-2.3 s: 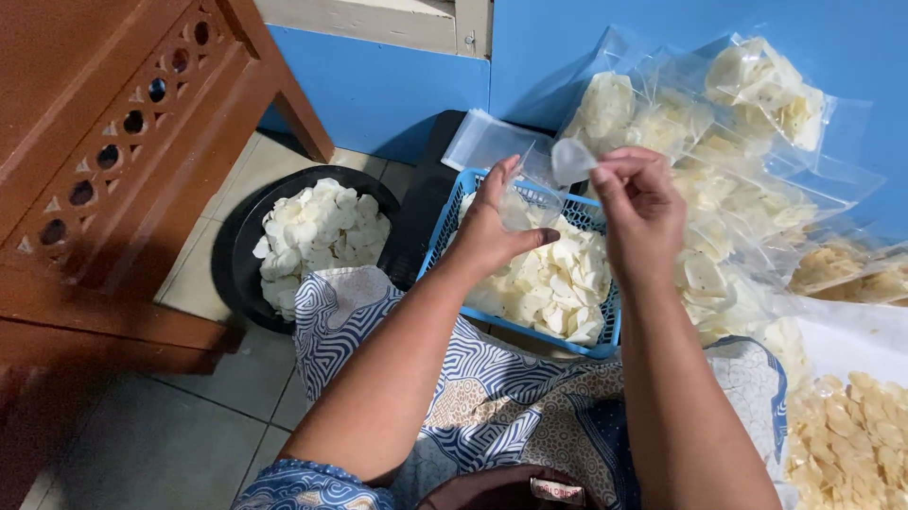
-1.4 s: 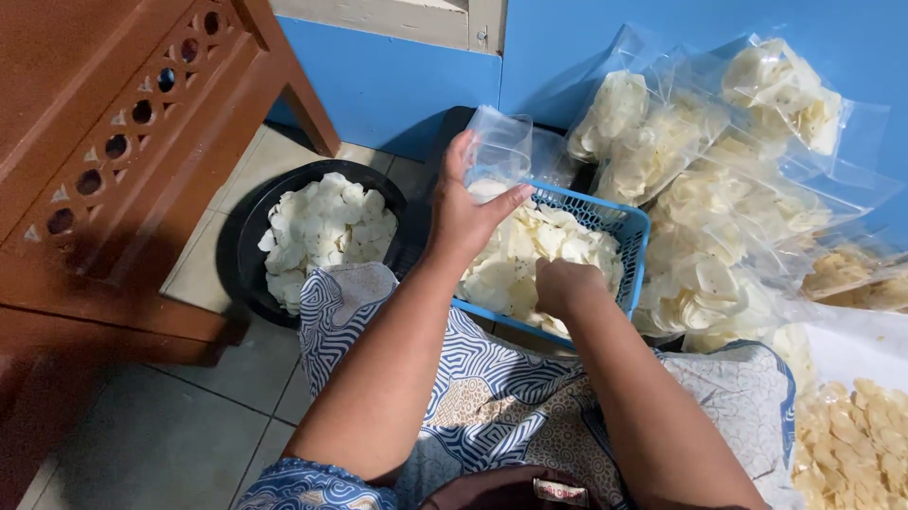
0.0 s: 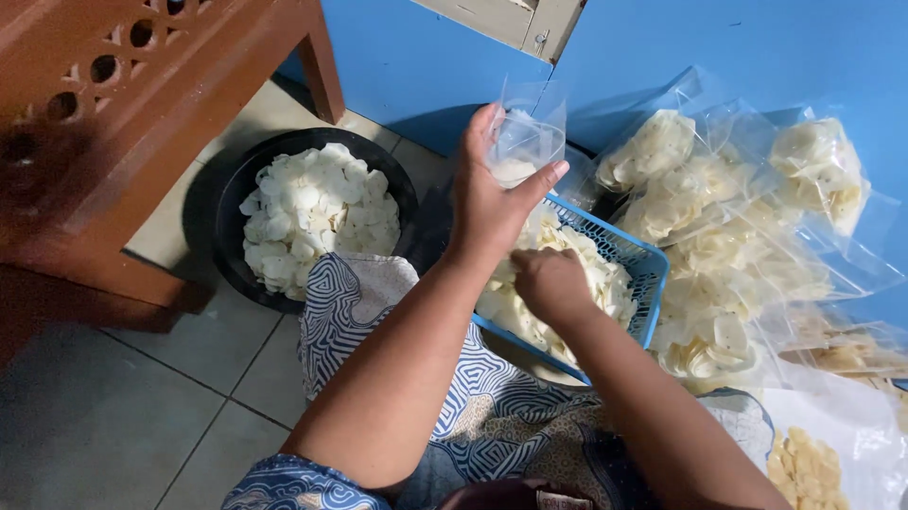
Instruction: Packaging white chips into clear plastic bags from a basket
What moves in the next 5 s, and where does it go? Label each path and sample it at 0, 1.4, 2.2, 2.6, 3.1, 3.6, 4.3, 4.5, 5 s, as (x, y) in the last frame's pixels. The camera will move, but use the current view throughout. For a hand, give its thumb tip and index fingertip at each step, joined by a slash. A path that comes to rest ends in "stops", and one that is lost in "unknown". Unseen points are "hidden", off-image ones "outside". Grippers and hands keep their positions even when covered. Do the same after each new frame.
clear plastic bag: (522, 149) (575, 197) (598, 206) (612, 232) (614, 248) (574, 186) (591, 205) (596, 211) (593, 204)
left hand: (565, 168)/(491, 108) (598, 240)/(559, 157) (620, 252)/(582, 157) (616, 283)/(617, 183) (622, 288)/(632, 203) (600, 221)/(553, 148) (612, 254)/(574, 165) (618, 260)/(583, 171) (614, 250)/(576, 165)
right hand: (521, 280)/(514, 265) (689, 205)/(698, 200) (695, 198)/(688, 196) (653, 206)/(649, 190) (642, 229)/(647, 238) (592, 264)/(591, 251) (704, 186)/(716, 180) (703, 186)/(715, 191) (681, 189)/(671, 191)

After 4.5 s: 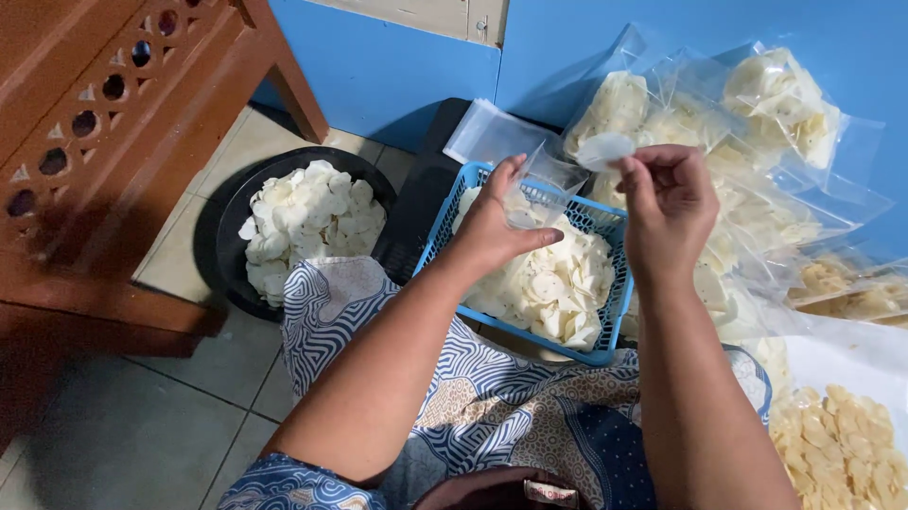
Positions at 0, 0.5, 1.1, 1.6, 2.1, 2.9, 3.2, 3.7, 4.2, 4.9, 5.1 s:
clear plastic bag: (538, 194) (534, 188) (521, 183) (524, 186) (525, 188) (531, 198) (533, 196) (531, 196) (530, 197) (536, 203) (536, 202)
white chip: hidden hidden hidden hidden hidden hidden hidden hidden (570, 218) (558, 180) hidden
left hand: (563, 239)/(523, 157) (558, 230)/(515, 153) (548, 221)/(501, 150) (547, 226)/(502, 155) (546, 230)/(503, 155) (555, 243)/(519, 161) (553, 238)/(514, 160) (552, 238)/(513, 158) (552, 237)/(512, 158) (558, 245)/(519, 163) (553, 245)/(519, 163)
right hand: (624, 155)/(637, 159) (613, 162)/(605, 165) (561, 249)/(558, 222) (571, 240)/(563, 231) (576, 236)/(578, 237) (602, 170)/(593, 162) (609, 168)/(595, 158) (561, 244)/(552, 226) (588, 217)/(588, 217) (591, 173)/(587, 169) (604, 170)/(596, 168)

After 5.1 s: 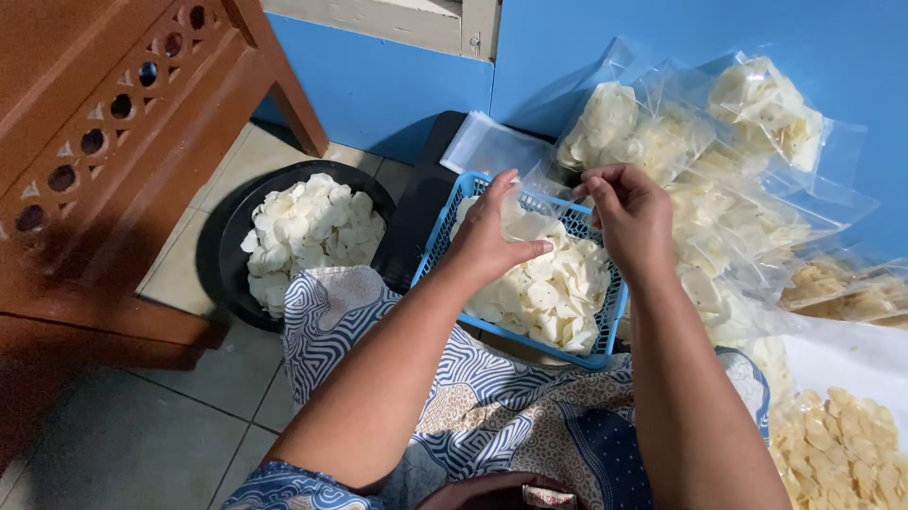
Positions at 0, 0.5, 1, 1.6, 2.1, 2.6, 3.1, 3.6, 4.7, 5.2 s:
clear plastic bag: (531, 210) (520, 197) (508, 185) (539, 212) (536, 213) (511, 190) (498, 180) (499, 178) (525, 192) (494, 174)
white chip: hidden hidden hidden hidden hidden hidden hidden hidden (512, 205) (486, 188)
left hand: (548, 252)/(513, 172) (544, 232)/(499, 163) (541, 217)/(489, 156) (558, 264)/(525, 171) (557, 261)/(526, 174) (540, 224)/(494, 150) (526, 208)/(475, 149) (527, 206)/(473, 151) (555, 227)/(507, 158) (528, 206)/(472, 149)
right hand: (595, 178)/(587, 176) (550, 269)/(542, 248) (546, 264)/(546, 256) (586, 186)/(587, 178) (566, 198)/(555, 182) (594, 174)/(537, 182) (555, 245)/(553, 247) (548, 289)/(551, 272) (609, 174)/(596, 171) (529, 263)/(510, 247)

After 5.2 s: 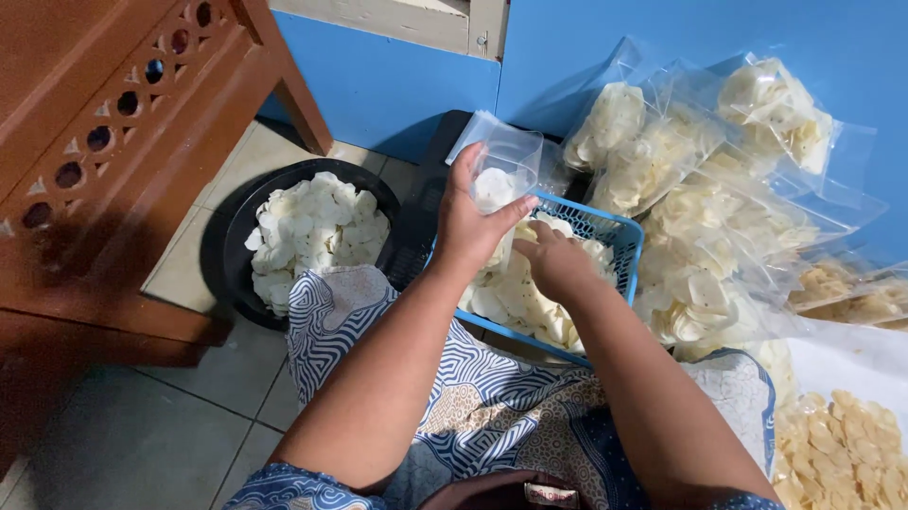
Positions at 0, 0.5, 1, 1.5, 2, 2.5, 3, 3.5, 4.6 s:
clear plastic bag: (502, 173) (500, 173) (535, 202) (545, 217) (527, 193) (504, 180) (511, 183) (542, 205) (543, 224)
white chip: (494, 187) (490, 187) (521, 213) hidden hidden hidden hidden hidden hidden
speckled white chip: hidden hidden (610, 158) (536, 227) (519, 207) (497, 195) (502, 197) hidden hidden
left hand: (536, 206)/(480, 148) (534, 205)/(477, 146) (564, 243)/(519, 168) (568, 265)/(538, 176) (555, 226)/(508, 159) (537, 211)/(482, 153) (541, 215)/(489, 155) (565, 252)/(526, 172) (561, 265)/(539, 179)
right hand: (535, 263)/(516, 247) (542, 254)/(542, 248) (621, 168)/(629, 164) (575, 195)/(580, 189) (585, 203)/(579, 198) (532, 272)/(527, 244) (563, 234)/(561, 228) (620, 177)/(618, 172) (537, 243)/(539, 228)

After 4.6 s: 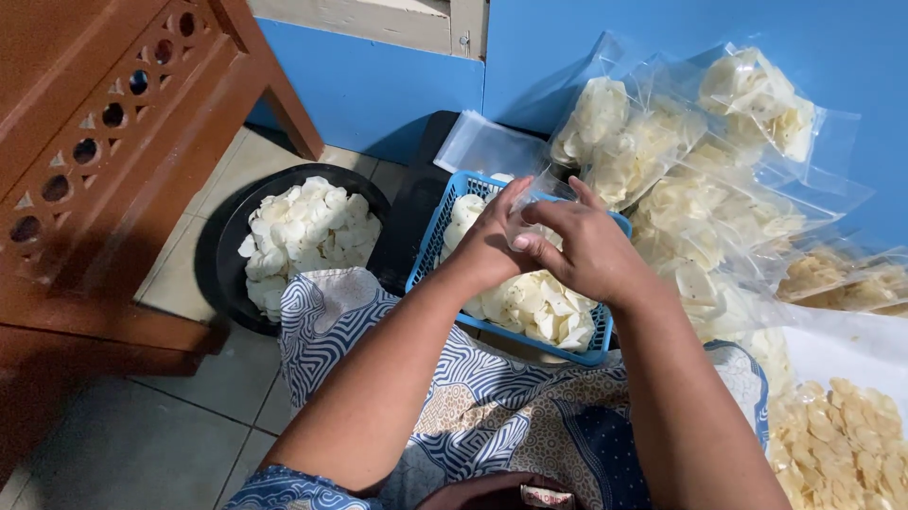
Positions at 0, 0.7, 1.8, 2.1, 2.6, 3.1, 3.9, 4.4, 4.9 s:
clear plastic bag: (529, 220) (475, 171) (531, 205) (541, 219) (540, 225) (540, 234) (546, 235) (534, 218) (469, 160)
white chip: hidden hidden (596, 178) (560, 200) (568, 185) hidden hidden hidden hidden
left hand: (549, 260)/(525, 176) (512, 196)/(452, 150) (566, 246)/(516, 170) (571, 262)/(527, 179) (566, 275)/(531, 181) (564, 281)/(537, 182) (560, 282)/(545, 188) (559, 253)/(526, 170) (503, 181)/(439, 134)
right hand: (522, 239)/(524, 224) (518, 255)/(521, 229) (618, 165)/(641, 157) (577, 190)/(578, 186) (591, 180)/(587, 170) (562, 225)/(565, 226) (550, 256)/(552, 244) (546, 220)/(548, 192) (507, 306)/(489, 277)

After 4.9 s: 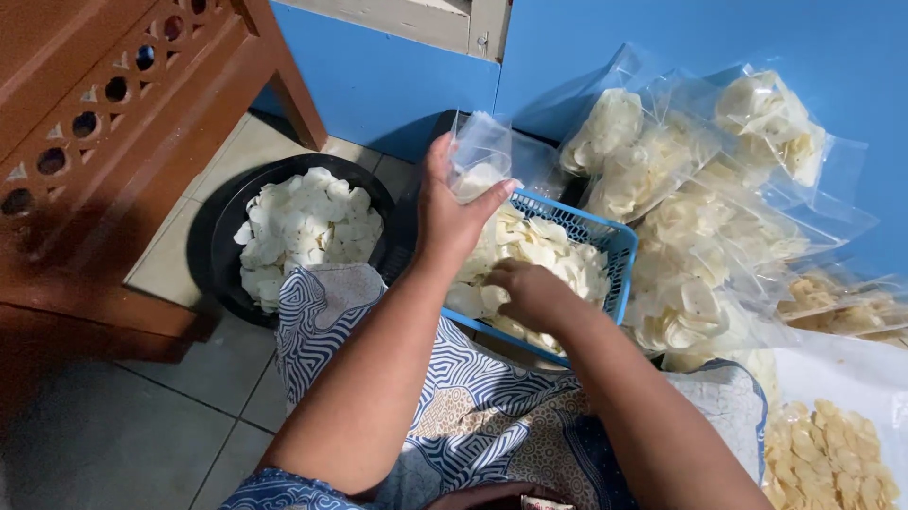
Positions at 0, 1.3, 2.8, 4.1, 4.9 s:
clear plastic bag: (480, 164) (462, 161) (471, 163) (542, 224) (544, 226)
left hand: (512, 188)/(450, 136) (494, 170)/(428, 128) (500, 178)/(436, 124) (566, 270)/(539, 180) (562, 271)/(542, 183)
right hand: (504, 313)/(487, 283) (454, 308)/(447, 283) (545, 263)/(552, 243) (571, 211)/(565, 203) (536, 241)/(549, 229)

